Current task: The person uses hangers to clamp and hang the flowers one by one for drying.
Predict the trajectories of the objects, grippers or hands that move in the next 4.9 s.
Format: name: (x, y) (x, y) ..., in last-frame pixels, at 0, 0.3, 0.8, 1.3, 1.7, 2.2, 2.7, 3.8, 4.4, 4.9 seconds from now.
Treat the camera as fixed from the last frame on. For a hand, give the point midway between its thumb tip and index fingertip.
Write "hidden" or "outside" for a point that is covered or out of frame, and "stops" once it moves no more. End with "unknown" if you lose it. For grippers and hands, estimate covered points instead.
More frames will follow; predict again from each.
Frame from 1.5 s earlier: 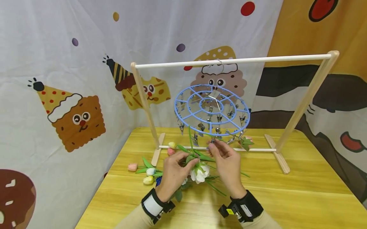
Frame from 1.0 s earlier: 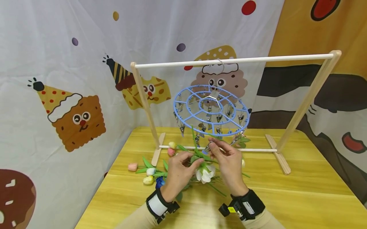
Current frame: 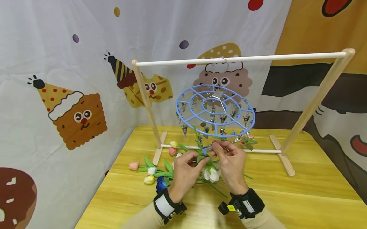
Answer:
white rose with leafy stem: (210, 170) (212, 169) (214, 170) (214, 170) (217, 169) (225, 170) (236, 165) (233, 166) stops
pink tulip: (173, 151) (173, 151) (173, 151) (173, 151) (173, 151) (173, 151) (173, 151) (173, 151) (170, 143) (165, 148)
left hand: (209, 160) (211, 160) (212, 160) (215, 162) (210, 166) (197, 175) (203, 179) (204, 174) (203, 166) (195, 159)
right hand: (216, 146) (216, 145) (215, 144) (216, 144) (222, 144) (231, 144) (244, 151) (222, 187) (224, 184) (224, 174)

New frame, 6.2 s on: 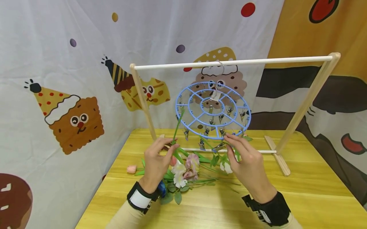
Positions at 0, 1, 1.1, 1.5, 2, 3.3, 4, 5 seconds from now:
pink tulip: (173, 161) (196, 170) (199, 171) (210, 181) (212, 184) (219, 184) (221, 181) (226, 177)
left hand: (179, 144) (184, 145) (186, 147) (199, 156) (207, 161) (215, 162) stops
right hand: (228, 143) (251, 143) (246, 149) (224, 151) (220, 147) (221, 145) (219, 147) (217, 144)

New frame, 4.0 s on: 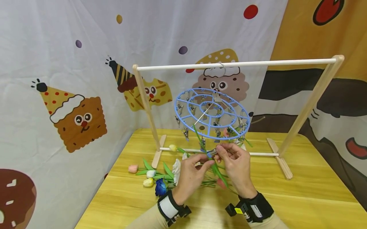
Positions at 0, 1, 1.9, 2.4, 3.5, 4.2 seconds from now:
pink tulip: (221, 183) (226, 178) hidden hidden (236, 169) (236, 169)
blue rose with leafy stem: (161, 187) (161, 187) (161, 187) (161, 187) (164, 180) hidden
left hand: (216, 162) (217, 161) (206, 173) (203, 185) (204, 177) (197, 172)
right hand: (220, 148) (218, 145) (227, 145) (237, 147) (218, 180) (229, 171)

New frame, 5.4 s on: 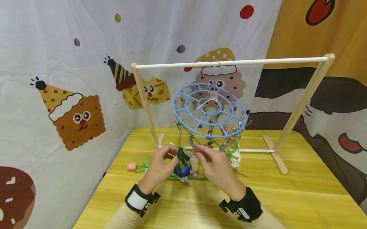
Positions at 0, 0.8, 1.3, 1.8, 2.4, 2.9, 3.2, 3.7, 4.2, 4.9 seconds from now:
blue rose with leafy stem: (183, 170) (183, 167) (183, 172) (191, 174) (195, 176) (198, 177) (201, 176) (205, 175) (208, 175) (212, 172)
left hand: (181, 156) (182, 155) (188, 158) (196, 162) (201, 160) (204, 160) (205, 160) (207, 159) stops
right hand: (198, 151) (204, 149) (210, 148) (214, 143) (214, 144) (216, 144) (215, 145) (213, 145) (213, 145) (216, 145)

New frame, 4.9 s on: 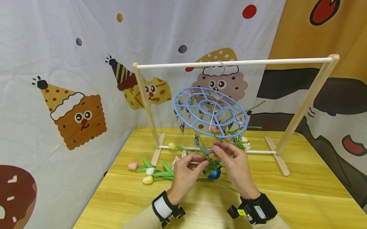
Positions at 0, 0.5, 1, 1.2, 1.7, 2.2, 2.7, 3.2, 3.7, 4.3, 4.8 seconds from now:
blue rose with leafy stem: (213, 173) (228, 173) (234, 171) (237, 169) (240, 167) (242, 164) (238, 164) (222, 170) stops
left hand: (209, 161) (207, 166) (202, 169) (200, 170) (197, 169) (191, 169) (188, 169) (197, 175) (208, 177) (205, 172) (205, 173)
right hand: (217, 146) (224, 146) (231, 145) (234, 143) (240, 142) (243, 140) (247, 144) (240, 162) (229, 179) (227, 185) (225, 194)

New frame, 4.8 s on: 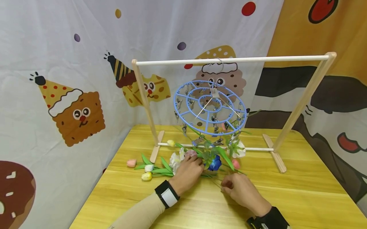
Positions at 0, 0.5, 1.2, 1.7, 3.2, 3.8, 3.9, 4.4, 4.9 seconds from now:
pale pink ruffled flower: (190, 155) hidden hidden (178, 173) (186, 158) (192, 162) (193, 163) (199, 167) (207, 169)
left hand: (203, 169) (202, 171) (192, 168) (186, 159) (180, 149) (184, 154) (185, 155) (192, 158) (201, 161)
right hand: (223, 191) (225, 192) (221, 185) (229, 152) (218, 139) (238, 133) (241, 132) (254, 140) (231, 141)

